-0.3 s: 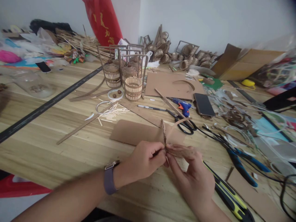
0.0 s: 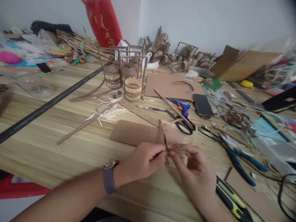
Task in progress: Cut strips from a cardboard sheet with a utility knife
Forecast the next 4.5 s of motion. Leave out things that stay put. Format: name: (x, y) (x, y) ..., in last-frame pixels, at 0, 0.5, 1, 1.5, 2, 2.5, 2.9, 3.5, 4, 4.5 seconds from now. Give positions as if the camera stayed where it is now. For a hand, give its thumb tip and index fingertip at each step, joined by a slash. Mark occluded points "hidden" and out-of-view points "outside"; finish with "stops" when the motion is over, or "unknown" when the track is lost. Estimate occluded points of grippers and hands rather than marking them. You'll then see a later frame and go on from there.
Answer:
corrugated cardboard strip: (165, 139) (165, 140) (164, 138) (166, 143) (171, 155) (184, 177) (157, 169) (115, 118) (115, 113) (108, 129)
thin curled brown paper strip: (178, 148) (197, 139) (257, 153) (235, 117) (204, 107) stops
long straight cardboard strip: (167, 103) (167, 103) (167, 103) (167, 103) (167, 103) (167, 103) (167, 103) (167, 103) (175, 103) (162, 99)
left hand: (166, 153)/(166, 166) (163, 149)/(164, 152) (166, 141)/(162, 149) (167, 146)/(163, 158) (170, 155)/(164, 167) (191, 195)/(165, 202) (130, 171)/(107, 182) (112, 121)/(110, 126) (113, 123)/(118, 120) (165, 135)/(164, 131)
right hand: (171, 153)/(175, 151) (200, 138)/(204, 141) (271, 160)/outside (251, 132)/(251, 117) (177, 145)/(175, 154) (191, 163)/(184, 168) (193, 150)/(193, 166) (189, 122)/(192, 124) (182, 122)/(186, 118) (172, 127)/(173, 129)

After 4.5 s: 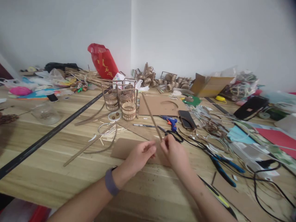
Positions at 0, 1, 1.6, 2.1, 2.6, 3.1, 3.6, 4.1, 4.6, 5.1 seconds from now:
long straight cardboard strip: (152, 118) (149, 127) (147, 131) (146, 130) (149, 128) (160, 133) (170, 146) (163, 147) (164, 149) (160, 151)
left hand: (156, 147)/(156, 144) (155, 145)/(154, 147) (155, 145)/(153, 147) (155, 144)/(152, 148) (156, 145)/(155, 150) (160, 158)/(159, 161) (166, 178)/(165, 173) (159, 165)/(163, 166) (158, 165)/(164, 166) (155, 167)/(164, 164)
right hand: (163, 140)/(164, 142) (157, 159)/(153, 158) (158, 157)/(153, 157) (157, 157)/(152, 157) (158, 158)/(155, 159) (170, 143)/(168, 144) (171, 139)/(171, 143) (172, 142)/(167, 139) (172, 145)/(167, 142) (174, 144)/(168, 142)

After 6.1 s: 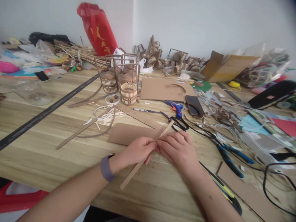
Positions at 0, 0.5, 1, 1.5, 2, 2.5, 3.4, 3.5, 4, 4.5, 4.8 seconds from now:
long straight cardboard strip: (149, 152) (154, 148) (156, 138) (162, 144) (169, 142) (166, 127) (145, 106) (146, 108) (147, 107) (161, 125) (171, 127)
left hand: (156, 143)/(155, 153) (159, 145)/(157, 155) (157, 138)/(158, 150) (163, 150)/(154, 156) (166, 147)/(167, 161) (163, 149)/(160, 152) (160, 137)/(156, 137) (160, 137)/(157, 138) (161, 138)/(157, 139) (157, 141)/(156, 147) (154, 144)/(154, 150)
right hand: (158, 143)/(157, 144) (178, 136)/(176, 138) (170, 131)/(167, 134) (164, 139)/(163, 136) (177, 131)/(178, 125) (177, 130)/(178, 124) (161, 145)/(158, 147) (161, 145)/(157, 147) (162, 145)/(159, 149) stops

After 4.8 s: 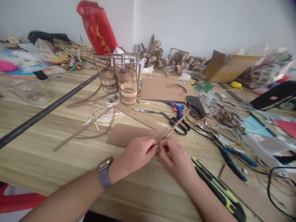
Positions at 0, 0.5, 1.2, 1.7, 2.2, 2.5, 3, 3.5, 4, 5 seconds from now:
long straight cardboard strip: (173, 129) (171, 132) (169, 124) (159, 127) (158, 132) (157, 132) (161, 129) (157, 133) (160, 129) (155, 134)
left hand: (155, 146)/(154, 152) (156, 149)/(157, 153) (164, 154)/(157, 162) (162, 148)/(158, 160) (161, 151)/(156, 161) (163, 149)/(158, 156) (159, 146)/(159, 158) (159, 151)/(157, 161) (162, 143)/(159, 156) (162, 147)/(163, 155)
right hand: (162, 146)/(161, 151) (166, 149)/(165, 154) (165, 153)/(164, 159) (164, 146)/(161, 147) (169, 144)/(167, 148) (164, 147)/(160, 148) (162, 148)/(158, 149) (171, 142)/(168, 145) (161, 146)/(158, 145) (163, 147)/(161, 145)

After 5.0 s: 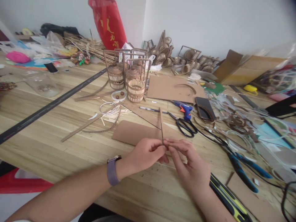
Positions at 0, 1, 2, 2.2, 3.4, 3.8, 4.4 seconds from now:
long straight cardboard strip: (162, 134) (162, 135) (165, 132) (164, 133) (170, 130) (166, 136) (167, 133)
left hand: (168, 148)/(169, 156) (162, 150)/(162, 162) (162, 148)/(165, 158) (166, 148)/(167, 155) (168, 144)/(166, 155) (167, 148)/(166, 158) (168, 145)/(167, 156)
right hand: (170, 148)/(168, 146) (173, 142)/(172, 146) (174, 144)/(172, 146) (174, 144)/(172, 145) (167, 148)/(165, 146) (175, 144)/(171, 144) (168, 147)/(166, 145)

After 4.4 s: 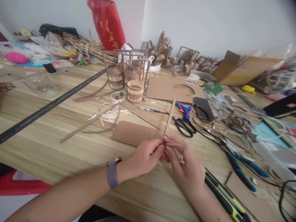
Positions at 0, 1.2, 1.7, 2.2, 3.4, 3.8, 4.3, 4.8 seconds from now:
left hand: (167, 145)/(166, 156) (166, 141)/(165, 148) (165, 143)/(166, 150) (164, 140)/(164, 147) (168, 151)/(162, 161) (167, 146)/(166, 156) (165, 150)/(163, 163) (168, 145)/(167, 156)

